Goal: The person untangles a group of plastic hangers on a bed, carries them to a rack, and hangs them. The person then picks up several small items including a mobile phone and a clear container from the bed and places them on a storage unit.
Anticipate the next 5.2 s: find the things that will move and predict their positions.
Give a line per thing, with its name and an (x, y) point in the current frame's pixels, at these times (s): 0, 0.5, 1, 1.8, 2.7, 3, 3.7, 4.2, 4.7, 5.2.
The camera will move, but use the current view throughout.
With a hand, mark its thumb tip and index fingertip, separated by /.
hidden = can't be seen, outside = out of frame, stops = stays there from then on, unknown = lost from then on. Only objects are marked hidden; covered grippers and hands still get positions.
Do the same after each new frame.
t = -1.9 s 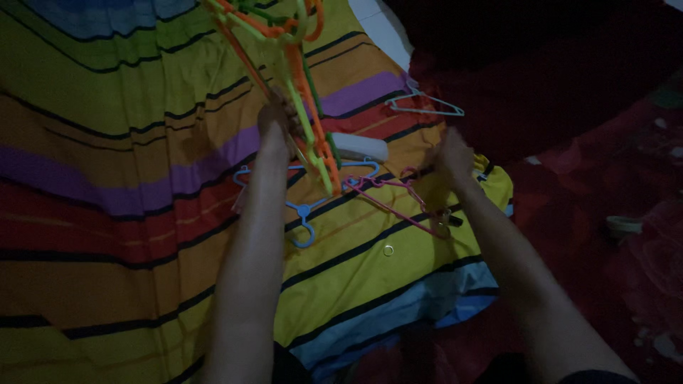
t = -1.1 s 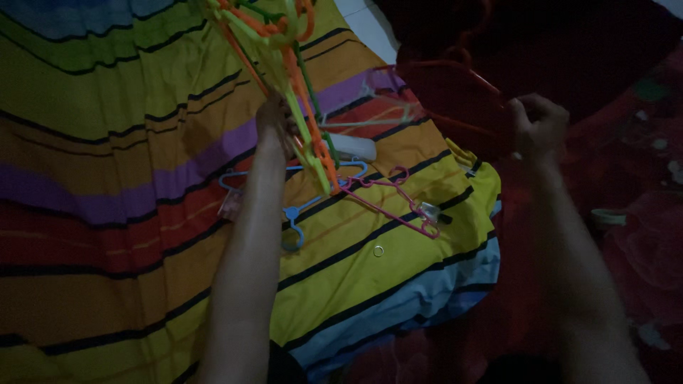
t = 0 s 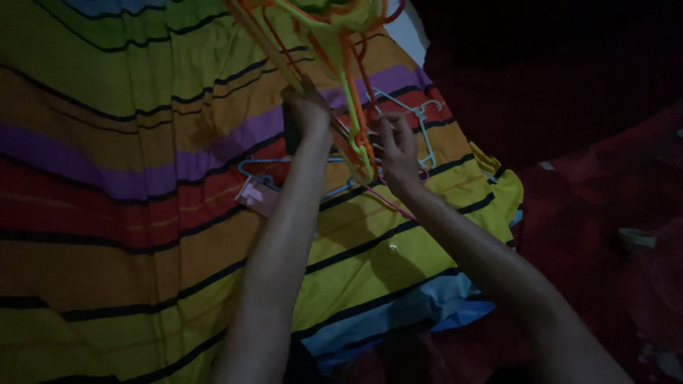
bunch of yellow, orange and green hangers: (331, 69) (290, 75) (275, 79) (306, 81) (378, 80) (318, 83) (315, 82) (311, 82) (304, 82) (298, 81)
red hanger: (361, 75) (313, 93) (298, 91) (335, 109) hidden hidden (341, 104) (336, 104) (329, 105) (325, 108)
blue hanger: (280, 175) (280, 175) (317, 187) (369, 94) (393, 70) (341, 95) (339, 94) (337, 94) (330, 94) (323, 92)
small pink hanger: (395, 201) (395, 201) (395, 201) (395, 201) (395, 201) (395, 201) (435, 195) (473, 116) (450, 130) (456, 135)
small pale mint hanger: (409, 123) (409, 123) (409, 123) (409, 123) (409, 123) (409, 123) (409, 123) (409, 123) (425, 118) (421, 137)
left hand: (303, 76)/(301, 82) (278, 82)/(288, 81) (264, 87)/(277, 83) (292, 83)/(305, 89) (350, 86)/(351, 98) (307, 85)/(322, 92) (303, 86)/(314, 95) (300, 86)/(313, 91) (294, 84)/(309, 94) (288, 88)/(302, 94)
right hand: (383, 122)/(376, 122) (353, 186)/(349, 164) (351, 199)/(342, 192) (384, 126)/(378, 124) (373, 121)/(377, 108) (406, 112)/(406, 111) (436, 188)/(433, 186) (454, 119)/(451, 124) (444, 144)/(442, 144) (450, 147)/(467, 152)

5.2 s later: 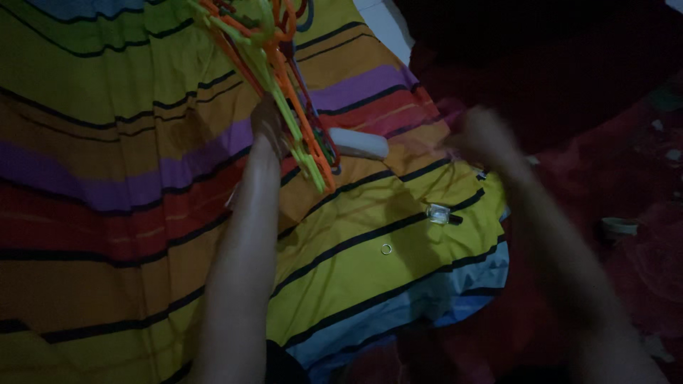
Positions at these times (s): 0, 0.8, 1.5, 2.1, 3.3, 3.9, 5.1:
bunch of yellow, orange and green hangers: (280, 80) (285, 94) (364, 87) (401, 107) hidden hidden hidden
blue hanger: (306, 91) (316, 109) hidden hidden hidden hidden hidden
small pink hanger: (427, 133) (408, 168) (399, 121) (433, 156) hidden hidden hidden
small pale mint hanger: (400, 134) (395, 167) (379, 117) hidden hidden hidden hidden
left hand: (269, 88)/(284, 94) (282, 107)/(297, 109) (338, 103)/(344, 117) (383, 105)/(393, 128) unknown
right hand: (439, 141)/(458, 145) (429, 178)/(421, 150) (405, 119)/(400, 116) (410, 126)/(404, 117) unknown

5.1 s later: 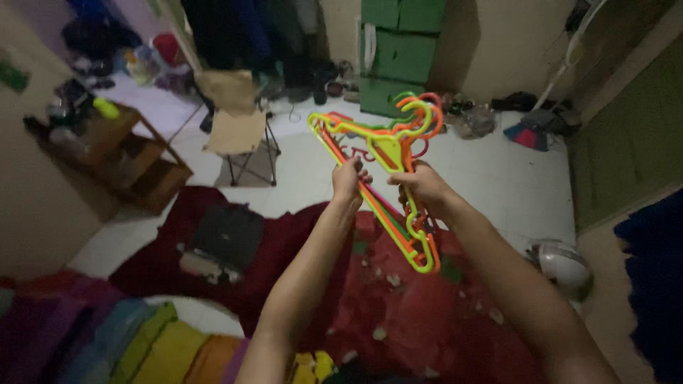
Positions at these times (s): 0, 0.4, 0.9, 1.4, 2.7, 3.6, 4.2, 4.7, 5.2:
bunch of yellow, orange and green hangers: (386, 165) (354, 95) (345, 14) outside outside outside outside outside outside
small pink hanger: (368, 160) (338, 93) (335, 20) outside outside outside outside outside outside
blue jacket: (248, 32) (248, 32) (248, 32) (248, 32) (248, 32) outside outside outside outside
left hand: (358, 158)/(353, 162) (333, 98)/(330, 102) (324, 24)/(325, 26) outside outside outside outside outside outside
right hand: (392, 179)/(397, 180) (352, 97)/(355, 96) (350, 7)/(353, 9) outside outside outside outside outside outside

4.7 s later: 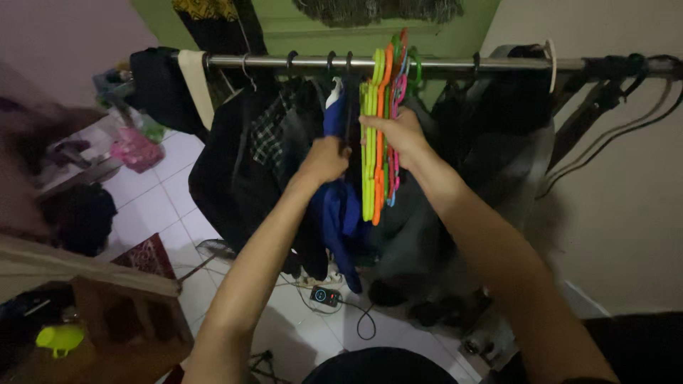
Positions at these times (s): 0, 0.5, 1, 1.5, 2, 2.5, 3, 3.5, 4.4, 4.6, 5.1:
bunch of yellow, orange and green hangers: (378, 133) (382, 139) (384, 147) (383, 146) (385, 146) (388, 144) (391, 149) (388, 151) (384, 153) (383, 152) (381, 158)
blue hanger: (393, 160) hidden hidden hidden hidden hidden hidden hidden hidden hidden (409, 188)
small pink hanger: (397, 133) (404, 152) (403, 160) (404, 159) (407, 153) (412, 157) (415, 162) (414, 160) (413, 155) (413, 159) (424, 164)
blue jacket: (339, 187) (327, 195) stops
left hand: (348, 150)/(345, 152) (388, 83)/(377, 35) (398, 76)/(397, 38) (390, 81)/(393, 47) (386, 56)/(368, 55) (389, 59)/(379, 45) (389, 53)/(381, 49) (385, 46)/(379, 44) (398, 84)/(390, 52) (409, 75)/(391, 59) (403, 75)/(389, 51)
right hand: (363, 120)/(368, 118) (369, 117)/(370, 115) (366, 120)/(365, 120) (373, 111)/(370, 121) (378, 114)/(373, 117) (385, 116)/(377, 121) (384, 114)/(380, 129) (391, 115)/(383, 129) (401, 105)/(392, 110) (401, 104)/(395, 118) (404, 111)/(409, 112)

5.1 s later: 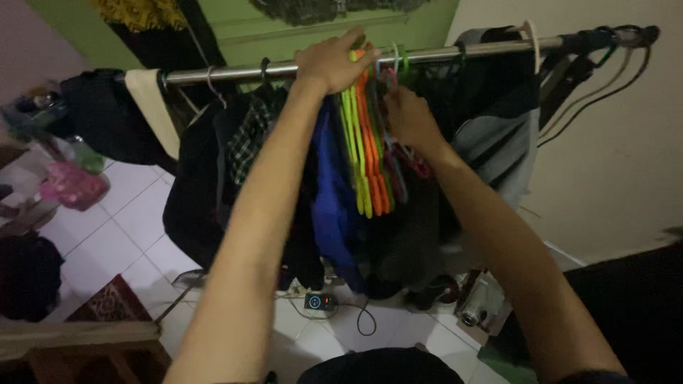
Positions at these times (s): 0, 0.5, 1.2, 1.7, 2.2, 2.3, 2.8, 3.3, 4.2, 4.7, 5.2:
bunch of yellow, orange and green hangers: (363, 144) (356, 141) (357, 140) (356, 141) (356, 136) (353, 138) (364, 125) (369, 123) (361, 117) (357, 118) (364, 119)
blue hanger: (395, 171) (386, 164) (390, 168) (385, 160) (385, 160) (382, 157) hidden hidden (391, 137) (389, 130) (394, 123)
small pink hanger: (408, 144) (390, 142) (380, 124) (374, 105) (382, 116) (381, 117) (380, 101) (383, 96) (374, 99) (362, 94) (372, 91)
small pale mint hanger: (393, 96) (379, 104) (392, 141) (379, 106) (390, 121) (390, 121) hidden hidden (397, 104) (390, 97) (405, 95)
blue jacket: (333, 192) (333, 192) (333, 192) (333, 192) (333, 192) (333, 192) (326, 196) (324, 196) (364, 157) stops
grey garment on green hanger: (411, 219) (411, 219) (411, 219) (411, 219) (411, 219) (411, 219) (411, 219) (411, 219) (411, 219) (411, 219) (437, 176)
black and grey jacket: (493, 144) (493, 144) (493, 144) (493, 144) (493, 144) (493, 144) (493, 144) (493, 144) (483, 153) (483, 154) (493, 144)
left hand: (376, 56)/(358, 33) (373, 58)/(383, 43) (393, 60)/(378, 33) (388, 70)/(374, 37) (378, 83)/(368, 27) (376, 76)/(362, 22) (345, 136)/(333, 114) (356, 139)/(347, 115) (402, 129)/(353, 89) (398, 136)/(365, 79) (398, 135)/(372, 82)
right hand: (382, 93)/(386, 93) (381, 95)/(391, 93) (373, 84)/(386, 80) (387, 87)/(398, 91) (399, 128)/(421, 109) (397, 130)/(415, 112) (355, 128)/(378, 111) (358, 128)/(380, 101) (445, 111)/(452, 111) (478, 108)/(495, 98) (424, 126)/(438, 99)

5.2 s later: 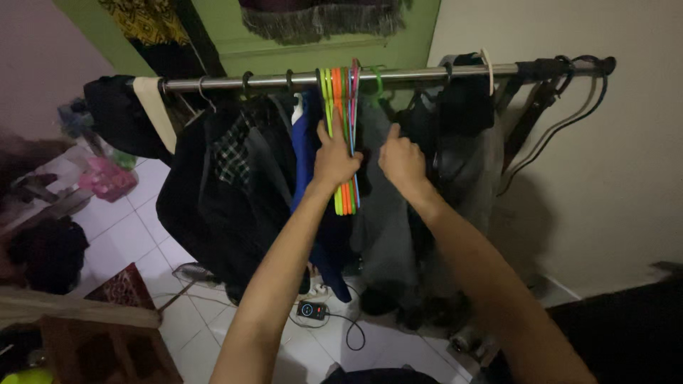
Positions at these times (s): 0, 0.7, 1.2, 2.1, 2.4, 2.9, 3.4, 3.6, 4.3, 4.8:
bunch of yellow, orange and green hangers: (339, 139) (360, 140) (354, 132) (354, 132) (354, 132) (354, 132) (354, 132) (354, 132) hidden hidden
blue hanger: (355, 144) (374, 148) (360, 148) (335, 146) (335, 146) (335, 146) (335, 146) hidden hidden hidden
small pink hanger: (353, 112) (380, 114) (381, 107) (381, 107) (381, 107) (381, 107) (381, 107) (381, 107) hidden hidden
small pale mint hanger: (362, 118) (381, 116) (369, 113) (346, 107) (346, 107) (346, 107) hidden hidden hidden hidden
blue jacket: (306, 171) (306, 171) (306, 171) (293, 197) (296, 199) (301, 201) (303, 212) (300, 208) (253, 334) hidden
grey garment on green hanger: (386, 197) (407, 204) (406, 177) (406, 177) (406, 177) (406, 177) (406, 177) (406, 177) hidden hidden
dark plaid shirt: (233, 155) (233, 155) (233, 155) (230, 172) (219, 172) (240, 159) (223, 166) (231, 171) hidden hidden
black jacket: (192, 192) (192, 192) (192, 192) (192, 192) (204, 190) (258, 203) (255, 212) stops
dark grey garment: (272, 171) (272, 171) (272, 171) (286, 173) (286, 175) (292, 170) (291, 167) (289, 161) hidden hidden
left hand: (358, 156)/(330, 105) (386, 148)/(354, 109) (291, 173)/(274, 152) (236, 189)/(228, 169) (178, 160)/(147, 154) (218, 175)/(211, 171) (227, 183)/(201, 171) (238, 189)/(234, 174) outside outside
right hand: (384, 148)/(398, 122) (409, 143)/(434, 131) (312, 175)/(315, 151) (265, 153)/(289, 128) (270, 154)/(288, 129) (272, 155)/(289, 131) (267, 162)/(285, 133) (266, 161)/(284, 136) outside outside

